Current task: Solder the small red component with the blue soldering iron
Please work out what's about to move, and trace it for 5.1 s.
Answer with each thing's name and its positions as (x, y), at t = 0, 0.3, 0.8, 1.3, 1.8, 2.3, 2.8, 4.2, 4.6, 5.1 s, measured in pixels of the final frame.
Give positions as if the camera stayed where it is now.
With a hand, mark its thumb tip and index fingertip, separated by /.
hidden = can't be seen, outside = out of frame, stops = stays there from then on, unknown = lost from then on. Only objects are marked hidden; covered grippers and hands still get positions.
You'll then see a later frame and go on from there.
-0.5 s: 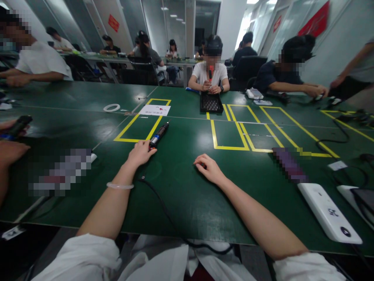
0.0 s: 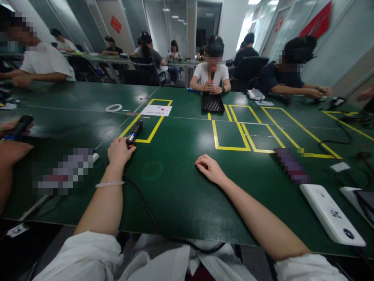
blue and black corded soldering iron: (134, 133) (134, 132) (132, 136) (132, 136) (132, 136) (132, 136) (133, 134) (152, 136) (181, 143) (196, 149)
small red component: hidden hidden (184, 156) (194, 167) (194, 166) (194, 165) (194, 166) (195, 164) (196, 162) (194, 165)
left hand: (135, 146)/(129, 140) (134, 146)/(130, 146) (183, 158)/(186, 155) (192, 169)/(194, 161) (194, 168)/(194, 164) (193, 166)/(192, 165) (138, 146)/(126, 143) (155, 150)/(149, 145) (182, 160)/(177, 149) (194, 169)/(193, 156)

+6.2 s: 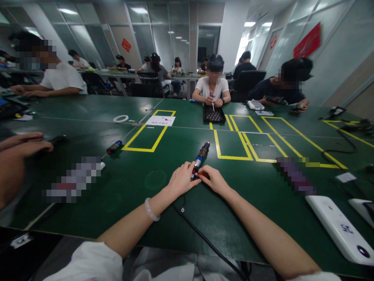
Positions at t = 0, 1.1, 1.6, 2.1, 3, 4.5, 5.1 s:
blue and black corded soldering iron: (200, 159) (158, 144) (139, 143) (138, 143) (138, 144) (138, 143) (142, 143)
left hand: (199, 180)/(196, 164) (158, 155)/(154, 147) (139, 154)/(133, 147) (138, 152)/(135, 152) (198, 178)/(196, 172) (143, 152)/(134, 146) (147, 155)/(139, 151)

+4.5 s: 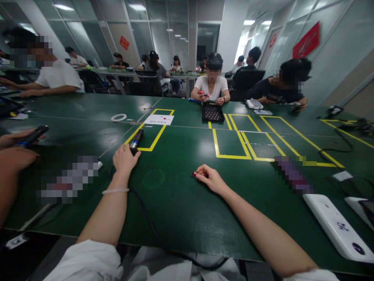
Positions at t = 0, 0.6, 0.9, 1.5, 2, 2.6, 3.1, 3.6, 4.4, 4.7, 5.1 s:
blue and black corded soldering iron: (136, 142) (140, 142) (158, 145) (195, 156) (197, 158) (197, 156) (169, 145) (138, 143) stops
small red component: (195, 174) (195, 174) (195, 174) (197, 171) (196, 173) (196, 172) hidden hidden (184, 164) (194, 177) (196, 175)
left hand: (140, 151)/(132, 145) (145, 154)/(137, 150) (161, 158)/(155, 151) (194, 176)/(191, 162) (194, 177)/(194, 163) (195, 174)/(193, 161) (168, 159)/(164, 150) (137, 154)/(132, 148) (182, 164)/(184, 163) (195, 178)/(198, 167) (195, 179)/(195, 172)

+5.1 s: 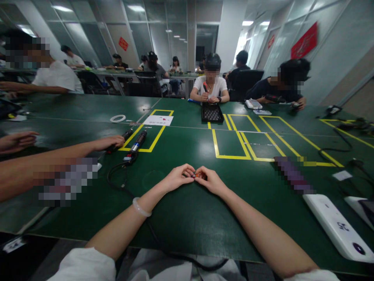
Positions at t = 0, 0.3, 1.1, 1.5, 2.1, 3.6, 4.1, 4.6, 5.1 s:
blue and black corded soldering iron: (136, 147) (136, 147) (136, 147) (137, 145) (143, 145) (195, 160) (193, 154) (156, 145) (143, 143)
left hand: (194, 180)/(195, 173) (194, 178)/(194, 175) (181, 162)/(182, 159) (139, 156)/(132, 150) (149, 158)/(142, 153) (194, 179)/(193, 163) (189, 172)/(190, 158) (156, 156)/(152, 147) (142, 156)/(138, 151)

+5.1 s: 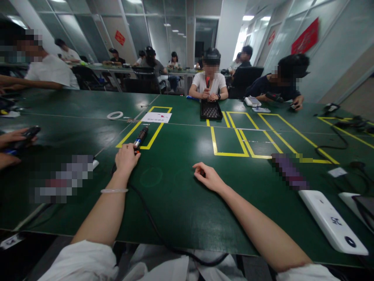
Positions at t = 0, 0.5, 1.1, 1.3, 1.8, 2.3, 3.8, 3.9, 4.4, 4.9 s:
blue and black corded soldering iron: (140, 140) (136, 142) (136, 142) (136, 142) (136, 142) (136, 142) (137, 140) (138, 140) (162, 145) (194, 157)
left hand: (140, 153)/(136, 148) (149, 150)/(148, 149) (191, 176)/(196, 166) (192, 177)/(196, 167) (192, 176)/(192, 174) (193, 176)/(193, 173) (139, 151)/(132, 148) (140, 151)/(134, 148) (164, 159)/(159, 151) (191, 175)/(191, 161)

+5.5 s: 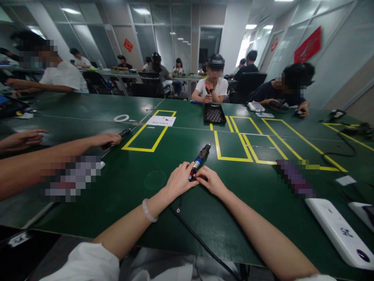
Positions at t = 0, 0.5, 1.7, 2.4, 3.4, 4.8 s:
blue and black corded soldering iron: (199, 161) (198, 160) (145, 143) (143, 145) stops
small red component: (195, 176) hidden hidden (164, 153) (196, 175) (196, 175)
left hand: (197, 182)/(196, 164) (195, 178)/(195, 163) (144, 156)/(141, 149) (165, 156)/(166, 155) (196, 181)/(197, 174) (172, 157)/(171, 154)

